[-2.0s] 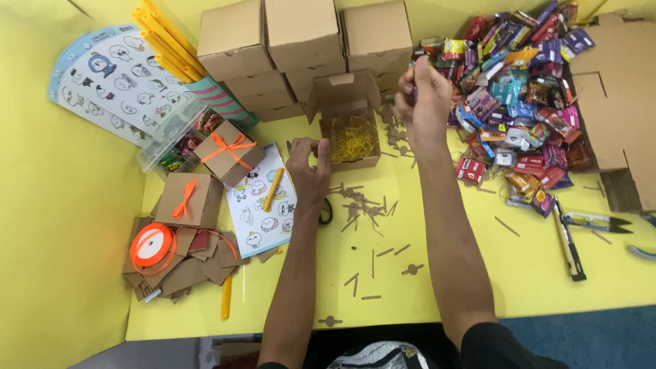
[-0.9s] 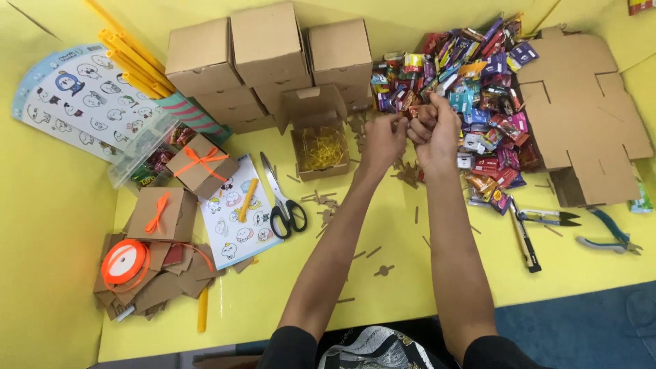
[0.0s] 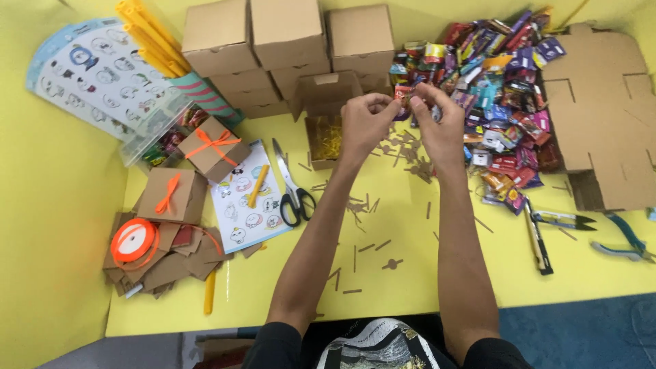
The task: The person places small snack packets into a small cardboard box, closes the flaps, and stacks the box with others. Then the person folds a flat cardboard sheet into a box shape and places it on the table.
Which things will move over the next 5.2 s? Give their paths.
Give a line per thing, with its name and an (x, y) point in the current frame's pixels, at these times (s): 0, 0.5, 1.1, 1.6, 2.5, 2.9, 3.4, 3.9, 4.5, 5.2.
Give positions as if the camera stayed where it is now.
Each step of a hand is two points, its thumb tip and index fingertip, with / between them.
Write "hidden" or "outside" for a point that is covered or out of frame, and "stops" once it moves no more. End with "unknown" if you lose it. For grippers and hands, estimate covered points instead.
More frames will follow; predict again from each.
red and purple snack packet: (403, 100) (333, 127) (313, 132) (314, 137) stops
dark red and orange snack packet: hidden hidden hidden hidden hidden (431, 93) (437, 84) (348, 107) (331, 142) (329, 146)
left hand: (403, 106)/(398, 106) (292, 111)/(300, 121) (296, 130)/(300, 134) (298, 133)/(301, 132) (430, 96)/(438, 84) (423, 105)/(433, 91) (431, 89)/(432, 86) (337, 98)/(337, 97) (295, 119)/(296, 134) (302, 130)/(300, 138)
right hand: (412, 99)/(415, 85) (331, 125)/(330, 117) (319, 134)/(316, 133) (325, 134)/(316, 129) (465, 78)/(464, 75) (483, 80)/(479, 75) (466, 75)/(461, 69) (355, 111)/(354, 103) (332, 147)/(337, 142) (333, 150)/(339, 142)

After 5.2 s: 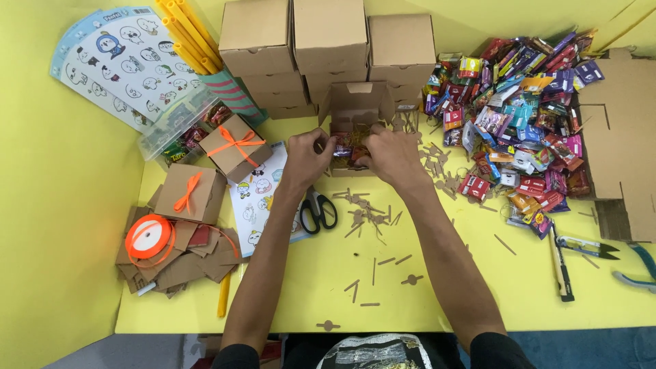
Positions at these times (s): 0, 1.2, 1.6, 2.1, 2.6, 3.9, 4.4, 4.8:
purple striped snack packet: hidden hidden (465, 110) (472, 126) (428, 120) (367, 169) stops
left hand: (334, 139)/(331, 147) (425, 126)/(431, 121) (450, 144)/(468, 116) (467, 117)/(469, 111) (429, 129)/(423, 119) (324, 129)/(331, 126) (326, 120)/(323, 109) (342, 124)/(331, 109)
right hand: (362, 161)/(369, 153) (522, 83)/(505, 97) (546, 98)/(539, 98) (533, 103)/(522, 101) (435, 112)/(431, 108) (400, 121)/(391, 112) (397, 123)/(388, 106) (404, 128)/(383, 105)

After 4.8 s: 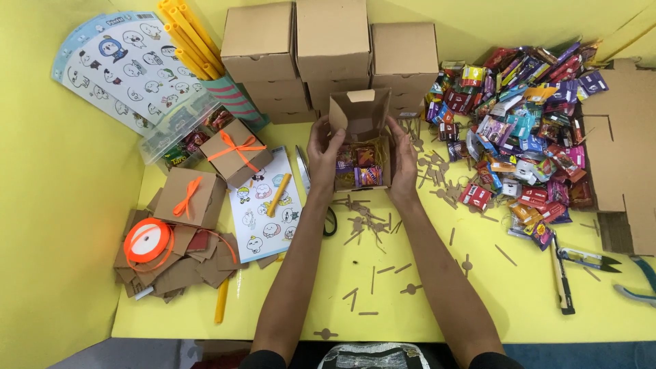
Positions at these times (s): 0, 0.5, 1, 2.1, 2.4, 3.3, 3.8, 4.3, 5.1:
small cardboard box with yellow filler: (361, 154) (360, 151) (360, 155) (359, 154) (359, 157) (361, 159) (361, 161) (371, 156) (376, 148)
left hand: (343, 130)/(332, 114) (315, 133)/(326, 119) (301, 130)/(337, 133) (323, 129)/(336, 130) (323, 130)/(333, 137) (327, 135)/(335, 141) (332, 129)/(348, 130) (336, 124)/(355, 132) (342, 124)/(355, 103)
right hand: (405, 136)/(384, 113) (402, 139)/(399, 112) (408, 135)/(405, 126) (399, 143)/(396, 133) (382, 138)/(389, 121) (403, 136)/(392, 139) (392, 135)/(373, 140) (400, 128)/(390, 112) (405, 110)/(390, 100)

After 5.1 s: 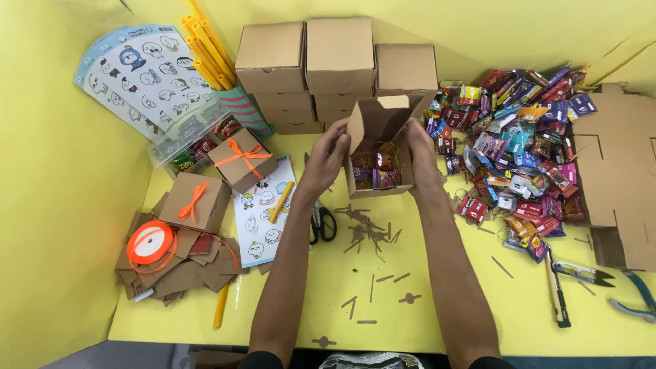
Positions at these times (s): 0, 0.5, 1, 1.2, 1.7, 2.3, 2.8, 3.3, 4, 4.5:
small cardboard box with yellow filler: (378, 158) (375, 157) (369, 162) (360, 159) (369, 155) stops
left hand: (347, 134)/(359, 115) (344, 133)/(356, 118) (347, 143)/(351, 135) (339, 143)/(340, 131) (349, 134)/(354, 124) (361, 147)/(350, 130) (361, 150)/(346, 125) (362, 147)/(349, 134) (359, 161)/(347, 124) (360, 166)/(345, 130)
right hand: (407, 123)/(392, 113) (419, 114)/(396, 104) (398, 127)/(375, 132) (399, 135)/(373, 118) (383, 149)/(382, 133) (379, 149)/(376, 138) (383, 150)/(376, 134) (378, 147)/(377, 130) (377, 152)/(381, 126) (374, 155)/(380, 128)

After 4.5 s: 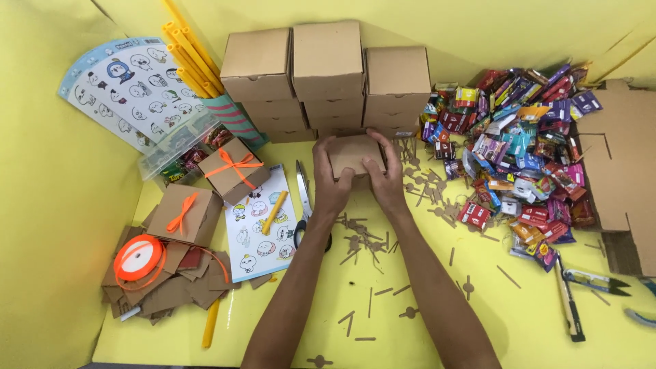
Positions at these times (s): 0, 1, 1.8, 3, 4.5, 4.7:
small cardboard box with yellow filler: (355, 160) (367, 165) (421, 78) (392, 60) (397, 57) (397, 57)
left hand: (350, 173)/(334, 136) (371, 177)/(343, 137) (369, 114)/(349, 91) (321, 113)/(312, 106) (304, 127)/(297, 112) (304, 129)/(299, 117)
right hand: (365, 161)/(370, 132) (381, 167)/(393, 138) (453, 81)/(469, 42) (423, 39)/(430, 15) (445, 84)/(430, 83) (444, 90)/(435, 85)

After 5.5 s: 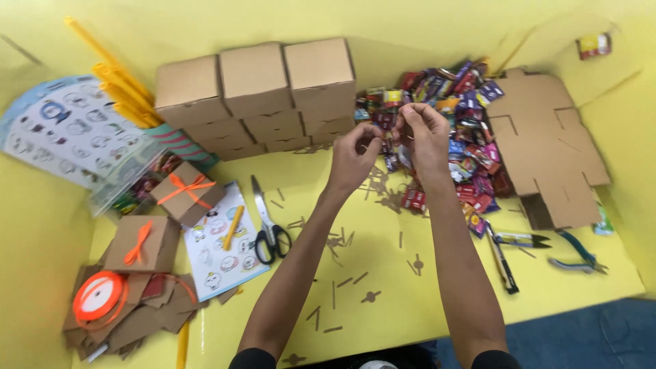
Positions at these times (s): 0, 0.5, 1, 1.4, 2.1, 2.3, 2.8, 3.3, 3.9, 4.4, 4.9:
flat die-cut cardboard sheet: (543, 144) (543, 144) (543, 144) (543, 144) (555, 146) (551, 146) (512, 144) (488, 148) (450, 149) (442, 153) (380, 187)
left hand: (379, 141)/(382, 136) (487, 155)/(496, 155) (537, 181)/(534, 181) (530, 179)/(524, 182) (524, 147)/(518, 146) (505, 154)/(506, 156) (517, 143)/(515, 151) (495, 151)/(494, 159) (447, 133)/(451, 142) (426, 143)/(420, 150) (332, 163)/(332, 150)
right hand: (408, 108)/(401, 112) (497, 119)/(491, 120) (513, 116)/(506, 117) (511, 112)/(504, 114) (526, 97)/(521, 99) (514, 97)/(509, 100) (505, 107)/(499, 105) (513, 127)/(510, 121) (508, 134)/(505, 128) (492, 104)/(490, 101) (405, 140)/(411, 135)

